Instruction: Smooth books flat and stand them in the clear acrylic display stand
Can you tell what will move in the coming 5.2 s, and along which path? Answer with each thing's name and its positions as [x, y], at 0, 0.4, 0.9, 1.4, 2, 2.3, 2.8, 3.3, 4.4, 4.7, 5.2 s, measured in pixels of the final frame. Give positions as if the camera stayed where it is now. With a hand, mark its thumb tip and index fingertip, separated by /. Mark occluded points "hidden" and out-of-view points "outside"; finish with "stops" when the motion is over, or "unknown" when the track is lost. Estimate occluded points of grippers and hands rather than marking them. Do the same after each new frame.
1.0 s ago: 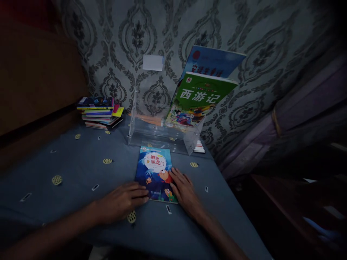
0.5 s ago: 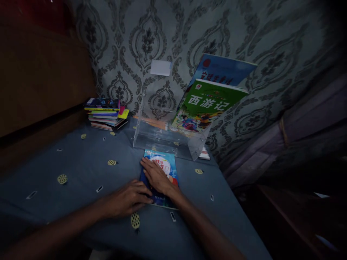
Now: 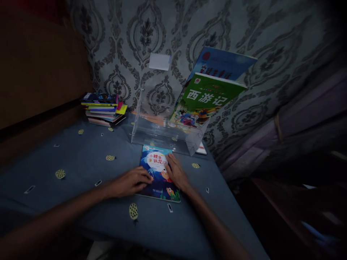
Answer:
left hand: [148, 184]/[154, 185] [147, 157]/[150, 152] [146, 157]/[148, 151] [145, 157]/[147, 151] [145, 157]/[147, 151] [145, 157]/[146, 151] [144, 157]/[146, 151] [145, 157]/[148, 151] [167, 158]/[173, 155] [167, 160]/[173, 158] [174, 198]/[181, 193]
right hand: [165, 164]/[164, 156] [164, 171]/[164, 162] [164, 171]/[164, 162] [165, 172]/[165, 162] [165, 172]/[165, 163] [165, 172]/[165, 163] [168, 159]/[167, 152] [169, 159]/[167, 152] [177, 158]/[175, 148] [176, 157]/[174, 147] [173, 158]/[170, 151]

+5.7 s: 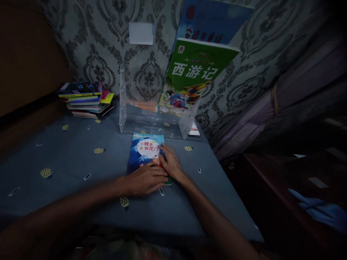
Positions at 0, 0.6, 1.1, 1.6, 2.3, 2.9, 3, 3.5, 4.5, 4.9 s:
blue picture book with orange carp cover: [149, 157] [147, 158] [149, 156] [152, 128] [145, 167] [143, 160] stops
left hand: [163, 183]/[170, 182] [136, 150]/[136, 140] [137, 149]/[139, 144] [132, 130]/[136, 122] [125, 166]/[137, 166] [127, 166]/[138, 165] [127, 167]/[139, 165] [135, 153]/[141, 144] [140, 145]/[146, 141] [156, 144]/[161, 140]
right hand: [159, 154]/[156, 147] [155, 165]/[154, 155] [162, 161]/[162, 150] [172, 138]/[173, 133] [164, 167]/[154, 166] [152, 149]/[151, 140] [155, 149]/[154, 140] [155, 149]/[153, 141] [159, 145]/[157, 139] [160, 149]/[159, 143]

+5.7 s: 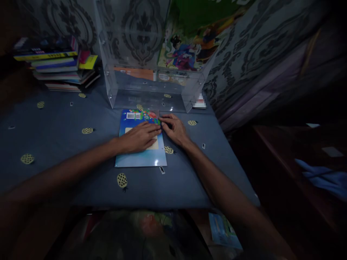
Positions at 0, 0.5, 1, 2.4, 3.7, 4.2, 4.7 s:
blue picture book with orange carp cover: [141, 136] [141, 136] [141, 136] [141, 136] hidden [149, 165] [157, 126]
left hand: [156, 140]/[162, 133] [155, 161]/[166, 156] [131, 126]/[133, 115] [130, 126]/[133, 116] unknown
right hand: [162, 123]/[156, 119] [155, 129]/[151, 122] [139, 126]/[135, 117] [112, 185]/[56, 158] unknown

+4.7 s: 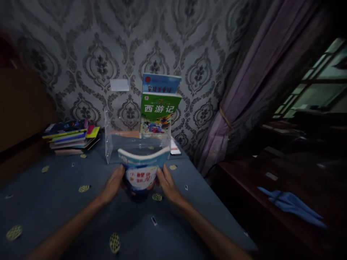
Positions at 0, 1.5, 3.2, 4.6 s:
blue picture book with orange carp cover: [142, 176] [150, 162] [158, 106] [157, 114]
left hand: [122, 165]/[129, 177] [140, 159]/[141, 156] [149, 108]/[146, 110] [144, 110]/[141, 108]
right hand: [158, 168]/[152, 161] [159, 168]/[157, 166] unknown

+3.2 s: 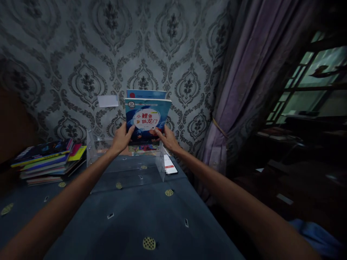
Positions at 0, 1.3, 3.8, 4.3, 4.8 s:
blue picture book with orange carp cover: [146, 122] [147, 129] stops
left hand: [135, 125]/[133, 127] [131, 128]/[128, 124] [131, 120]/[132, 117] [131, 120]/[132, 119] [124, 136]/[125, 127]

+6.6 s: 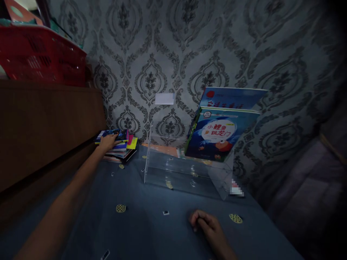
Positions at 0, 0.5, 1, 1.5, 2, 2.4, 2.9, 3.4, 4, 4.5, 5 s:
dark navy book with white title: [112, 136] [112, 137] [110, 151] [106, 189] [109, 188] [119, 218] outside outside [180, 236] [178, 227] [175, 223]
left hand: [120, 141]/[118, 135] [111, 143]/[116, 141] [106, 163]/[115, 158] [93, 201]/[107, 191] [107, 184]/[105, 175] [119, 209]/[125, 192] [157, 213]/[156, 195] [128, 206]/[129, 194] [162, 229]/[164, 213] [166, 218]/[169, 205] [165, 208]/[168, 198]
right hand: [194, 217]/[195, 227] [194, 219]/[193, 226] [195, 220]/[193, 227] [194, 221]/[191, 227] [194, 222]/[191, 227] [193, 220]/[186, 222] [195, 218]/[187, 213] [196, 223]/[195, 231] [198, 213]/[195, 218] [191, 213]/[186, 212] [191, 214]/[185, 210]

